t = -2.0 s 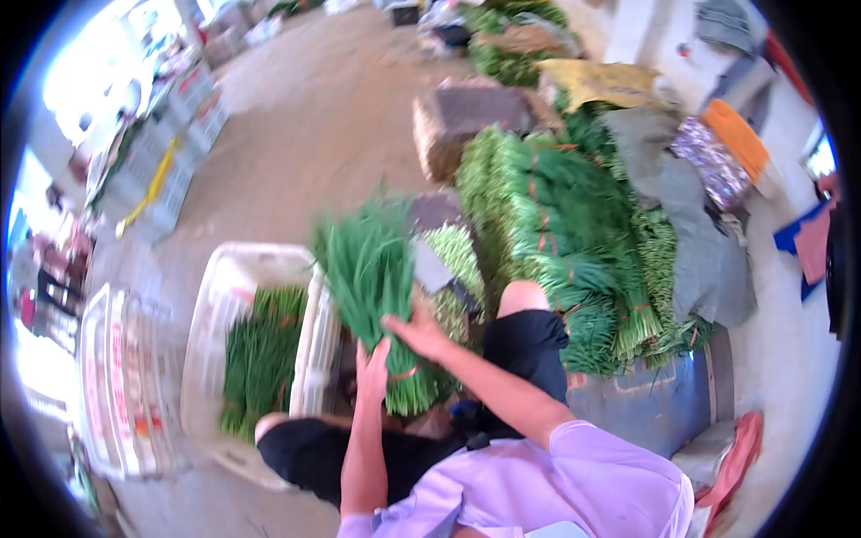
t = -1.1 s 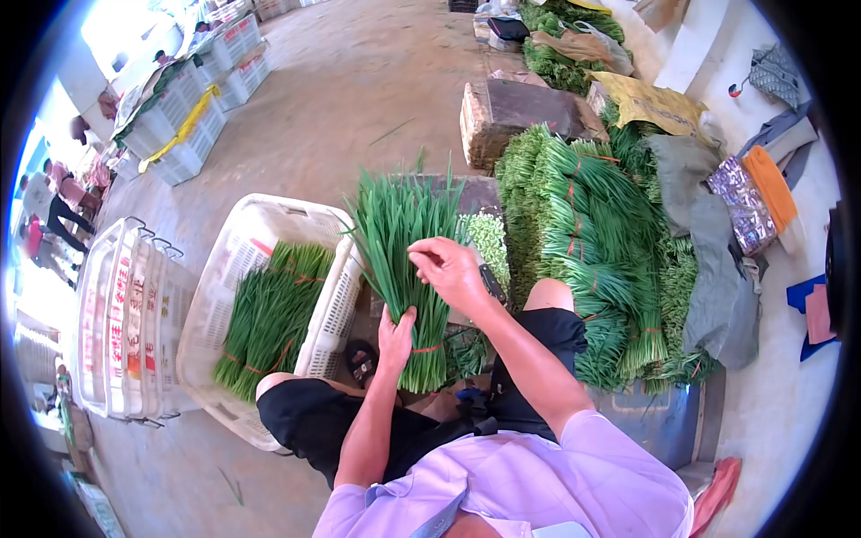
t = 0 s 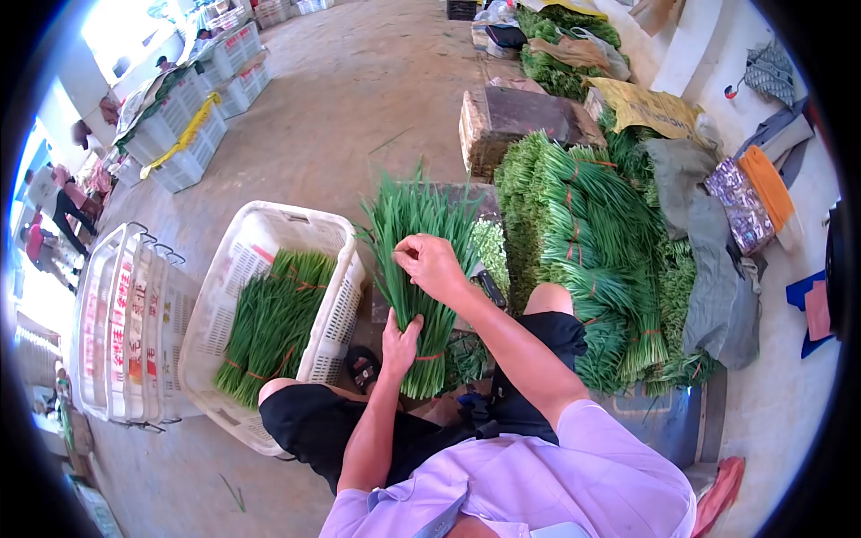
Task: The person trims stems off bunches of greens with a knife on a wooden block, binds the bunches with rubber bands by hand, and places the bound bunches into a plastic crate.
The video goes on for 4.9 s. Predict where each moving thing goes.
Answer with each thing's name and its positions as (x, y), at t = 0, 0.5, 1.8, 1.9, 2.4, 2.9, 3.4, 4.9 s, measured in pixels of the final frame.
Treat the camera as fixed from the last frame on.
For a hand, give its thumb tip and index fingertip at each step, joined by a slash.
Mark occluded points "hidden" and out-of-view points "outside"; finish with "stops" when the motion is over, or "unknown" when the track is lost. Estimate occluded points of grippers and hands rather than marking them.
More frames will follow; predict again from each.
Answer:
bunch of green chives with red tie: (425, 285) (414, 275) (427, 277) (430, 275) (429, 271) (402, 278) stops
left hand: (417, 318)/(411, 305) (409, 316)/(398, 302) (422, 319)/(397, 296) (422, 320)/(397, 296) (424, 322)/(396, 295) (399, 308)/(399, 298) (383, 309)/(387, 300) (394, 311)/(395, 312)
right hand: (396, 256)/(398, 255) (420, 291)/(416, 291) (433, 177)/(437, 189) (430, 177)/(433, 186) (444, 156)/(440, 159) (427, 307)/(434, 279) (415, 273)/(418, 263) (396, 229)/(393, 231)

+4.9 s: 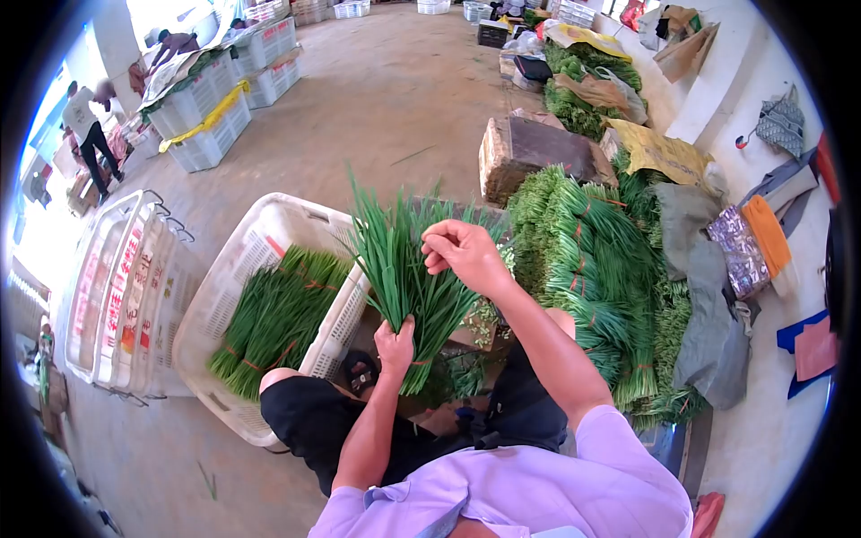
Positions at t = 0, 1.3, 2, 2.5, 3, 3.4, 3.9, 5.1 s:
bunch of green chives with red tie: (417, 285) (423, 292) (429, 290) (433, 295) (401, 297) (413, 303) (405, 294) (412, 292)
left hand: (408, 317)/(409, 318) (416, 319)/(414, 320) (418, 321)/(414, 321) (413, 321)/(412, 320) (380, 309)/(405, 298) (381, 307)/(382, 301) (391, 314)/(392, 302) (419, 318)/(418, 309)
right hand: (430, 236)/(425, 238) (419, 202)/(411, 198) (418, 176)/(419, 185) (435, 162)/(432, 171) (443, 319)/(439, 310) (426, 297)/(429, 285) (434, 295)/(438, 280) (406, 301)/(404, 296)

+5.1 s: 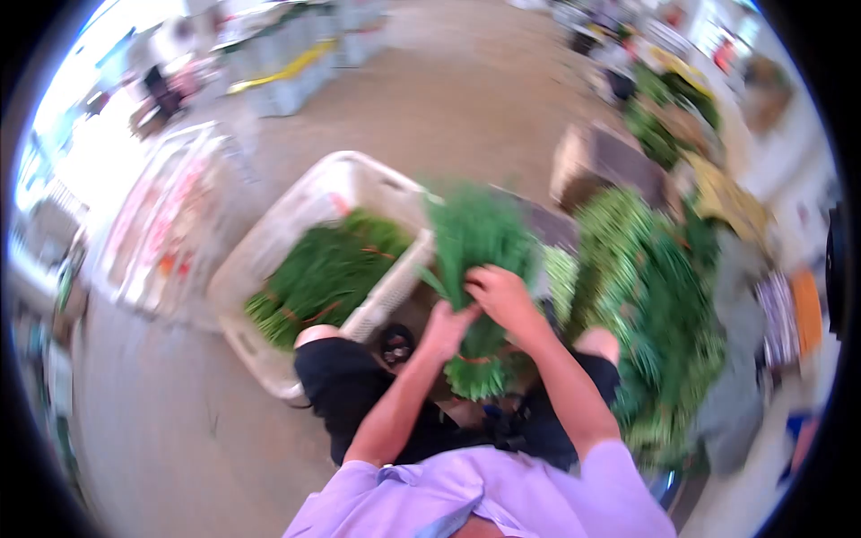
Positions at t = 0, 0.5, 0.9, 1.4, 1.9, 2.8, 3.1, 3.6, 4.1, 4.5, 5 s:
bunch of green chives with red tie: (480, 280) (474, 290) (473, 287) (456, 287) (446, 287) (457, 286) (462, 280) (472, 280) (462, 281) (446, 281) (455, 280)
left hand: (481, 307)/(481, 298) (483, 308)/(482, 297) (462, 296)/(464, 286) (442, 286)/(452, 277) (432, 284)/(437, 274) (450, 296)/(450, 283) (446, 298)/(447, 284) (460, 292)/(443, 274) (447, 295)/(445, 282) (431, 290)/(426, 278) (444, 294)/(439, 283)
right hand: (473, 287)/(471, 282) (472, 292)/(472, 286) (518, 281)/(519, 284) (468, 329)/(469, 320) (464, 383)/(464, 383) (478, 301)/(486, 285) (480, 291)/(493, 265) (482, 302)/(500, 279) (480, 305)/(493, 285) (511, 297)/(510, 292) (482, 298)/(480, 297)

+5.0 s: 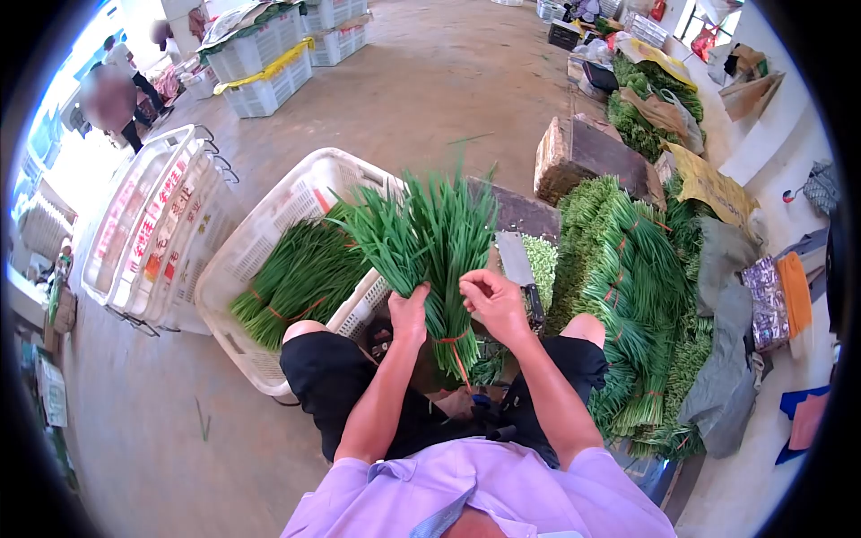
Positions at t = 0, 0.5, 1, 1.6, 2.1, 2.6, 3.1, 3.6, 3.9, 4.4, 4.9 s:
bunch of green chives with red tie: (436, 269) (449, 264) (450, 264) (439, 281) (442, 282) (440, 275) (436, 272) (438, 269) (438, 269) (414, 273) (448, 272)
left hand: (425, 284)/(421, 273) (442, 289)/(439, 286) (439, 290)/(436, 284) (415, 274)/(438, 267) (440, 283)/(440, 275) (423, 281)/(424, 272) (416, 282)/(418, 273) (420, 281)/(422, 272) (419, 280)/(420, 271) (398, 278)/(397, 269) (429, 282)/(429, 271)
right hand: (463, 285)/(460, 284) (388, 259)/(393, 252) (438, 318)/(430, 312) (463, 324)/(461, 298) (450, 309)/(468, 285) (464, 286)/(473, 272) (448, 293)/(448, 288) (441, 293)/(447, 291) (442, 297)/(448, 296) (449, 326)/(450, 325) (460, 275)/(488, 249)

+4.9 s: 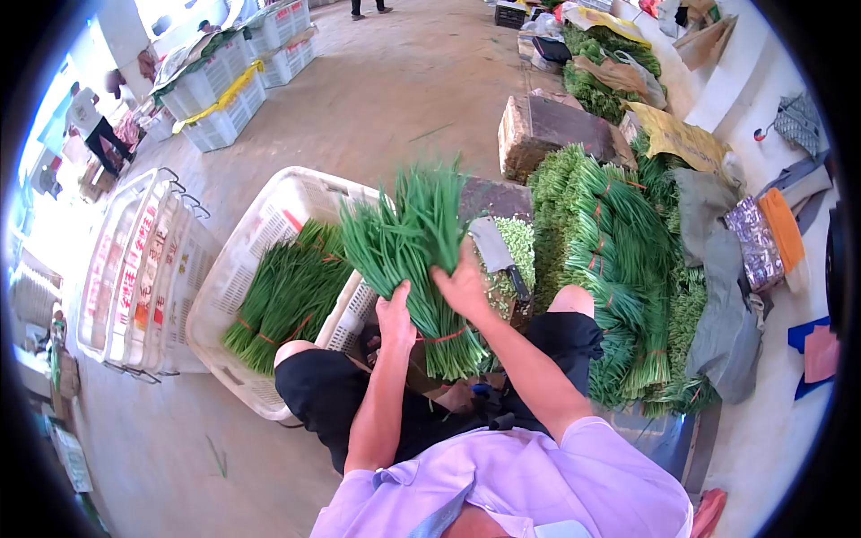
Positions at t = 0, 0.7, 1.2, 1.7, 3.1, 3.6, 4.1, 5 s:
right hand: (435, 270)/(459, 238) (456, 266)/(458, 253) (447, 270)/(452, 255) (437, 273)/(450, 251) (429, 268)/(440, 246) (431, 264)/(443, 240) (408, 283)/(403, 274) (429, 337)/(435, 343)

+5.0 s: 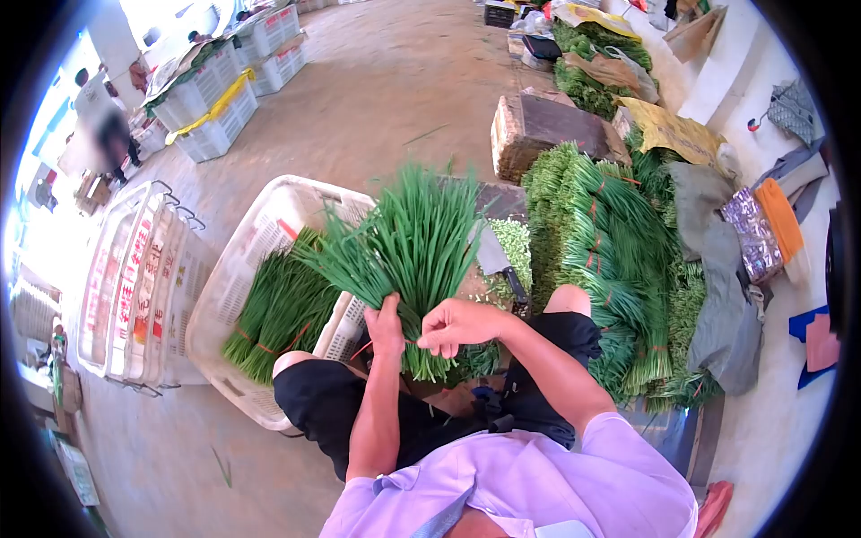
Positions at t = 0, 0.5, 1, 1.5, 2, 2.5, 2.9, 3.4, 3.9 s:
right hand: (425, 344)/(432, 349) (499, 174)/(499, 170) (482, 194)/(486, 201) (526, 159)/(522, 158) (540, 173)/(537, 175) (489, 210)/(485, 200) (515, 169)/(513, 175) (456, 212)/(449, 194) (461, 202)/(456, 214)

